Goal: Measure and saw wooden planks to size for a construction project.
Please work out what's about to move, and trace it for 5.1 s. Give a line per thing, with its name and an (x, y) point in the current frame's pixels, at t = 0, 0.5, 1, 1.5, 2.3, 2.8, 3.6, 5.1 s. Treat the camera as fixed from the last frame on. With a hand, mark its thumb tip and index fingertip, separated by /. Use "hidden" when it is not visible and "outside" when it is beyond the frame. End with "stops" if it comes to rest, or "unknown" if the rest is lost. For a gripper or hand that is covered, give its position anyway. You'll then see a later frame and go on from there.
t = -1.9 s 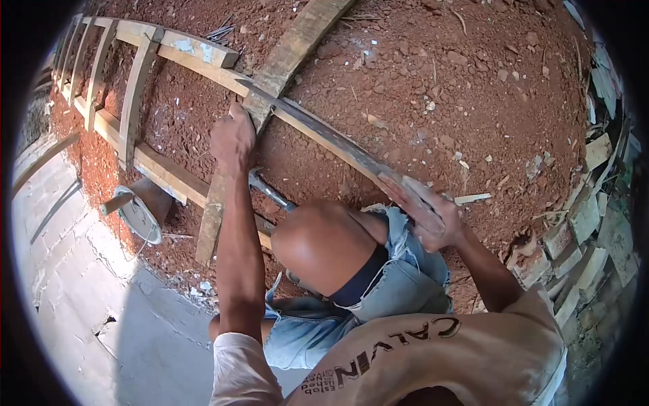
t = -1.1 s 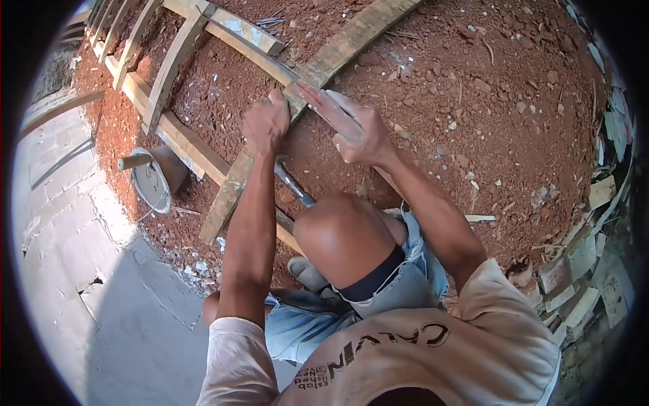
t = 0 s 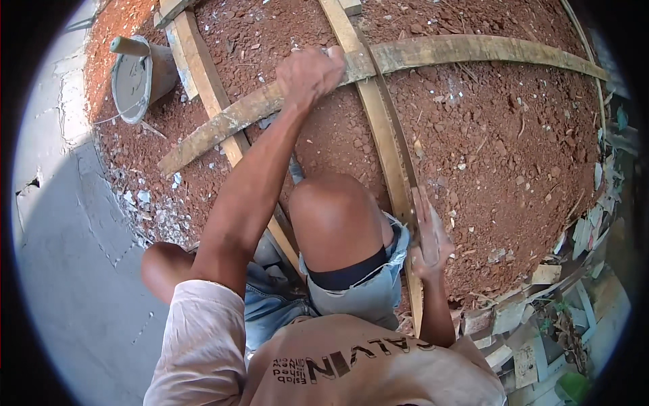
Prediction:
hand saw with wooden handle: (408, 167) (419, 173) (410, 125) (402, 135) (406, 157) (419, 184) (467, 174) (491, 160)
left hand: (334, 50)/(315, 71) (336, 50)/(321, 70) (342, 62)/(325, 77) (333, 50)/(313, 55) (332, 53)/(310, 62) (335, 55)/(314, 66) (336, 49)/(312, 62) (179, 140)/(175, 142)
right hand: (413, 211)/(422, 175) (425, 260)/(437, 215) (425, 222)/(431, 183) (418, 230)/(428, 186) (413, 249)/(428, 207) (417, 262)/(434, 210) (431, 234)/(459, 219) (490, 192)/(493, 171)

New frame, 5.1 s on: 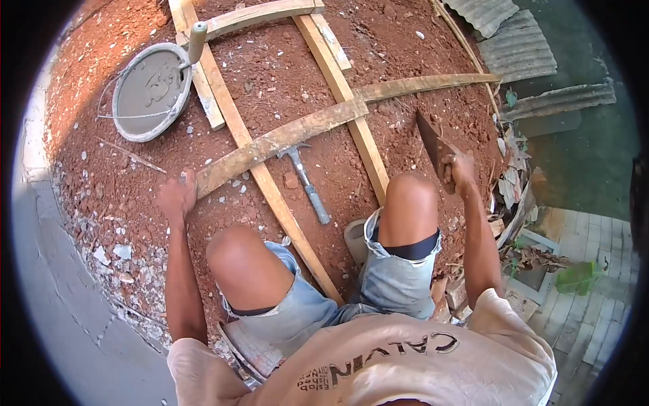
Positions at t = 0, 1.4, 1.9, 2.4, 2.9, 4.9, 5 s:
hand saw with wooden handle: (436, 150) (420, 162) (420, 162) (420, 162) (420, 162) (303, 228) (302, 228)
left hand: (191, 169)/(175, 177) (190, 171)/(176, 186) (190, 168)/(175, 185) (200, 168)/(189, 184) (203, 169)/(194, 186) (244, 147)/(228, 158) (245, 146)/(228, 159)
right hand: (447, 159)/(443, 151) (397, 139)/(402, 131) (368, 156)/(378, 143) (379, 153)/(389, 139) (415, 216)/(418, 215) (334, 288)/(333, 263) (335, 287)/(335, 263)

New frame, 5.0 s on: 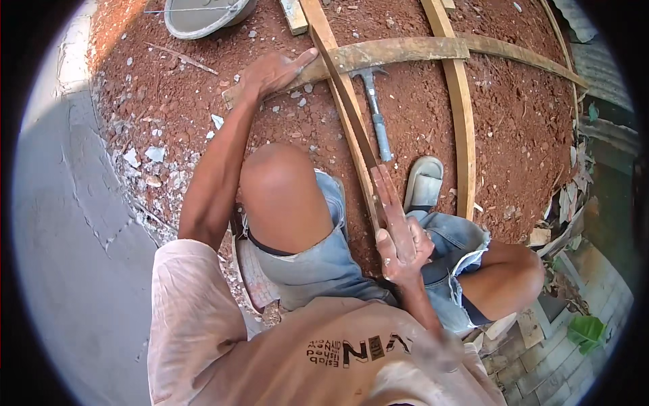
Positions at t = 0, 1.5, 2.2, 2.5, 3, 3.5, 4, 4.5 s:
hand saw with wooden handle: (364, 148) (420, 88) (438, 68) (419, 82) (409, 99) (408, 115) (429, 99) (433, 65)
white cement-stained bucket: (258, 279) (267, 267) (277, 353) stops
flat plastering trowel: hidden (206, 257) (206, 257) (206, 257) (211, 219) outside (178, 15) (178, 15)
left hand: (313, 54)/(291, 68) (255, 306)/(257, 297) (296, 351)/(293, 346) (249, 262)/(245, 261) (218, 235)/(211, 232) (148, 33)/(145, 28) (202, 115)/(209, 123) (305, 272)/(316, 271)
right hand: (381, 234)/(389, 204) (504, 131)/(503, 160) (512, 92)/(518, 123) (504, 113)/(510, 137) (485, 152)/(467, 124) (457, 176)/(457, 167) (474, 164)/(473, 155) (504, 121)/(496, 94)

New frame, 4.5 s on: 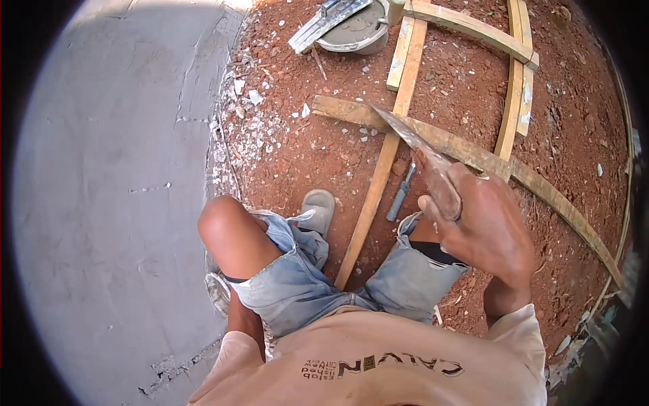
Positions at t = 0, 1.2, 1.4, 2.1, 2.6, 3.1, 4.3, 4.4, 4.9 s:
hand saw with wooden handle: (421, 150) (468, 318) (455, 304) (366, 182) (351, 188) (370, 176) (382, 151) (371, 162) (388, 130)
left hand: (278, 246)/(285, 253) (346, 92)/(336, 94) (345, 96)/(336, 99) (389, 110)/(370, 113) (389, 116)/(368, 114) (390, 116)/(366, 116) (384, 109)/(371, 106) stops
right hand: (437, 209)/(453, 193) (424, 393)/(448, 373) (408, 383)/(445, 367) (341, 238)/(362, 225) (322, 237)/(326, 249) (335, 235)/(341, 234) (353, 200)/(373, 184) (348, 205)/(369, 188) (370, 172)/(384, 150)

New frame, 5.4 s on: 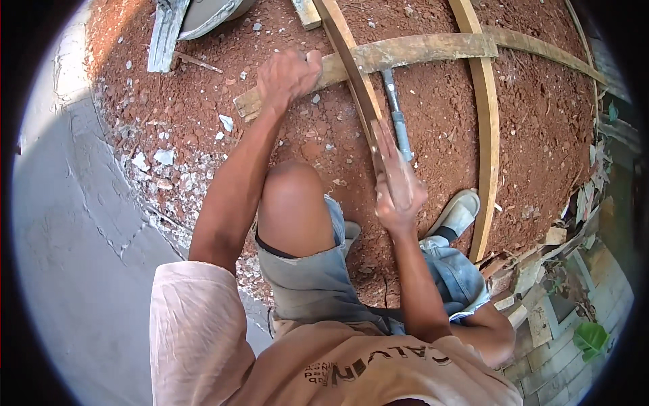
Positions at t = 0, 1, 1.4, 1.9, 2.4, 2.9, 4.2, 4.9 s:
hand saw with wooden handle: (373, 117) (357, 74) (375, 151) (371, 114) (353, 81) (355, 80) (368, 127) (369, 126)
right hand: (383, 171)/(387, 129) (377, 162)/(381, 135) (386, 193)/(384, 150) (385, 176)/(385, 134) (365, 149)/(374, 108) (373, 163)/(376, 127) (376, 179)/(381, 138) (380, 194)/(388, 154)

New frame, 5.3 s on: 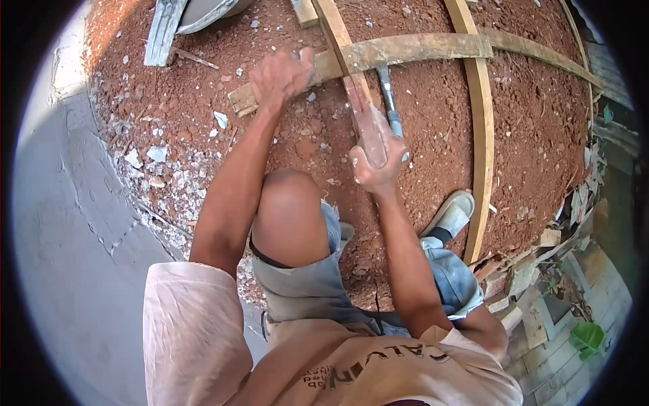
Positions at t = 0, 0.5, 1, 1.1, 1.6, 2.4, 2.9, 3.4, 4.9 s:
hand saw with wooden handle: (351, 83) (358, 93) (360, 129) (383, 200) (385, 210) (353, 100) (355, 118) (359, 137) (372, 172)
left hand: (304, 53)/(289, 70) (305, 52)/(290, 66) (309, 50)/(283, 66) (308, 50)/(281, 67) (304, 55)/(286, 71) (305, 50)/(279, 63) (301, 50)/(275, 61) stops
right hand: (366, 166)/(374, 126) (374, 176)/(381, 133) (372, 200)/(381, 158) (383, 242)/(392, 201) (382, 234)/(388, 195) (363, 170)/(375, 131) (362, 182)/(376, 141) (367, 212)/(383, 171) (369, 230)/(388, 187)

